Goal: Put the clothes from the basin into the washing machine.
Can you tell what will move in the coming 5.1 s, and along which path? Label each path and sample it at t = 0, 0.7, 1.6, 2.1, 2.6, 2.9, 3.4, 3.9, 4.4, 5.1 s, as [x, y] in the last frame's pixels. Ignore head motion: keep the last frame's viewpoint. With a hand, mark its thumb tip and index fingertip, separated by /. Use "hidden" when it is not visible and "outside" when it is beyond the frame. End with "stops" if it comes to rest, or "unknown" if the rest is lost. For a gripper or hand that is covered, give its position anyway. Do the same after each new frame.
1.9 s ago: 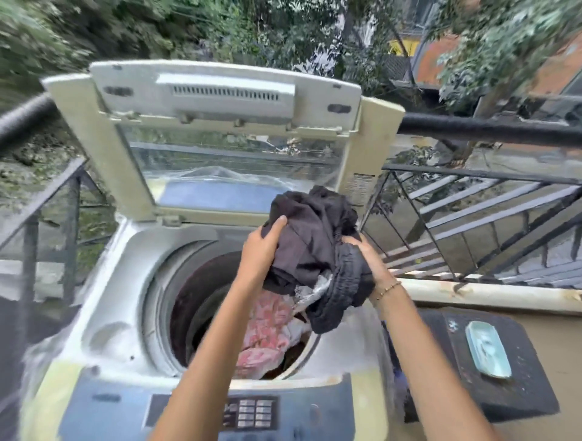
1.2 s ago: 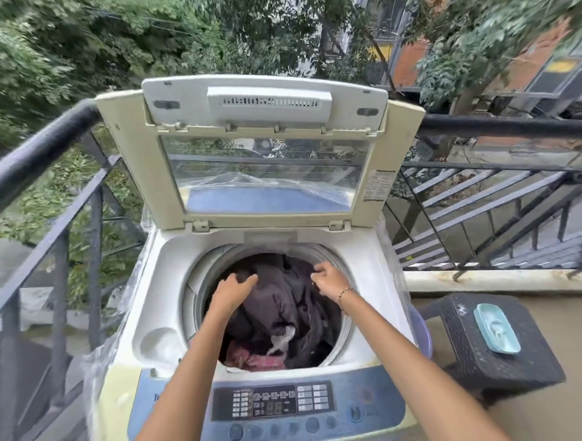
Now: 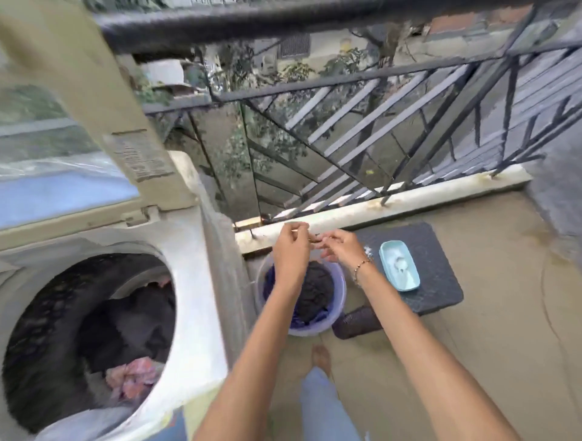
dark grey garment with white stitching: [312, 291] [308, 284] [293, 292] [311, 287] [319, 261] [323, 236] [205, 237] [47, 306] [132, 331] [132, 331]
left hand: [305, 227]/[312, 228] [289, 289]/[299, 299] [287, 295]/[287, 291] [296, 277]/[302, 277] [304, 240]/[291, 239] [300, 199]/[298, 208] [109, 205]/[144, 220] outside [63, 308]/[74, 309] [276, 228]/[276, 227]
right hand: [327, 242]/[321, 243] [317, 286]/[324, 273] [303, 284]/[299, 282] [325, 271]/[320, 276] [332, 246]/[335, 241] [338, 218]/[335, 218] [201, 211]/[222, 201] [3, 290]/[57, 269] [98, 307]/[120, 288] [304, 230]/[302, 234]

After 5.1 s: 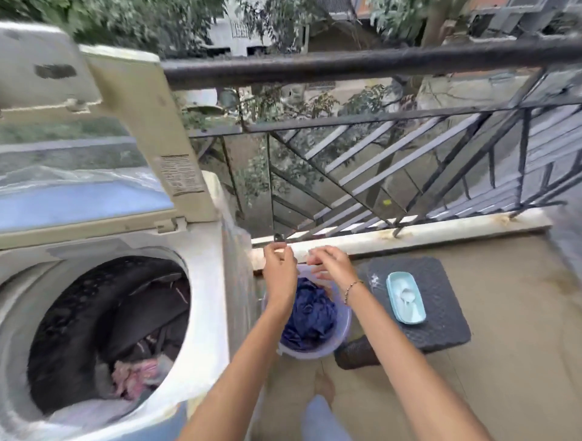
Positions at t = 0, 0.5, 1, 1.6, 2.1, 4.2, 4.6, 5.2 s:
left hand: [288, 248]/[288, 246] [300, 303]/[298, 303] [306, 312]/[282, 294] [324, 310]/[324, 324] [286, 294]/[292, 305] unknown
right hand: [313, 252]/[311, 256] [324, 284]/[321, 290] [314, 311]/[331, 316] [317, 315]/[321, 318] [327, 320]/[324, 313] unknown

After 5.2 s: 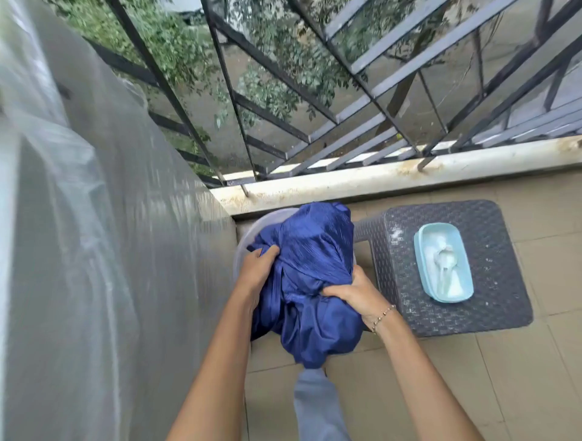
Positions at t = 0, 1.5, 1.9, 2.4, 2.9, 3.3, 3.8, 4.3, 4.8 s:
blue satin curtain: [307, 282] outside outside outside outside outside hidden hidden hidden
peach cloth: [299, 268] [299, 268] [299, 268] [299, 268] [299, 268] [299, 268] [292, 254] [288, 259] [289, 267]

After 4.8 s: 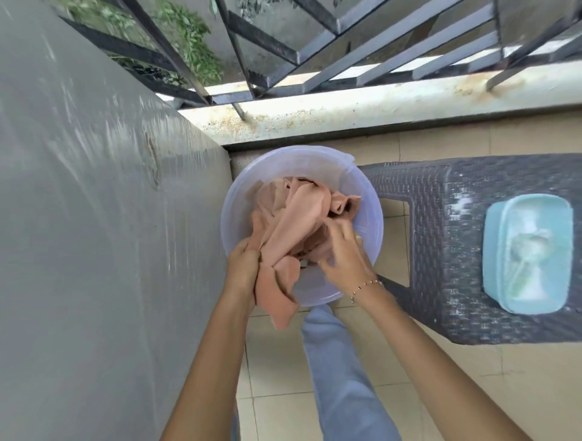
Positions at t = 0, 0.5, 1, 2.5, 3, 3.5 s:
peach cloth: [293, 236] [265, 284] [287, 267] [280, 303] [293, 274] [304, 252]
left hand: [267, 226]/[276, 239] [236, 261]/[268, 245] [272, 261]/[279, 248] [242, 251]/[262, 242] unknown
right hand: [317, 260]/[321, 222] [317, 224]/[297, 193] [283, 319]/[261, 288] [312, 285]/[306, 258] unknown

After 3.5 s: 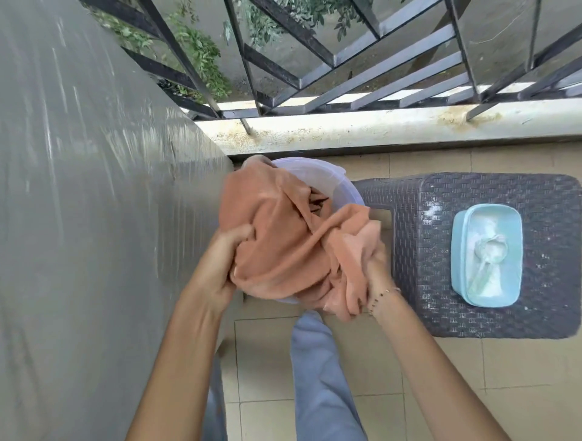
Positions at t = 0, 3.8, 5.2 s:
peach cloth: [296, 241] [320, 234] hidden
left hand: [260, 246]/[258, 252] [332, 232]/[317, 220] unknown
right hand: [344, 234]/[338, 240] [357, 213]/[356, 202] unknown

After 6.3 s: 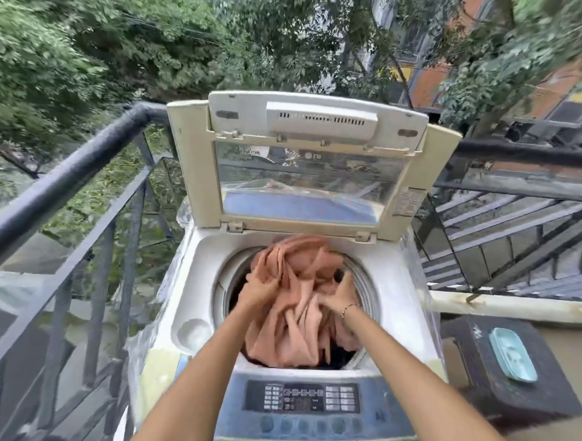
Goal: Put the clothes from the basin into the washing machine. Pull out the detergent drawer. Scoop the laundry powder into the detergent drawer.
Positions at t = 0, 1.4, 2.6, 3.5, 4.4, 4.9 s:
peach cloth: [296, 305] [301, 324] [301, 324] [301, 324] [301, 324] hidden
left hand: [281, 280]/[265, 272] [281, 251]/[284, 255] [283, 255]/[282, 264] [299, 273]/[299, 277] [507, 280]/[508, 284] [517, 336]/[525, 339]
right hand: [311, 295]/[341, 273] [311, 260]/[302, 261] [317, 252]/[315, 259] [329, 278]/[328, 274] [523, 297]/[514, 292] [545, 358]/[540, 356]

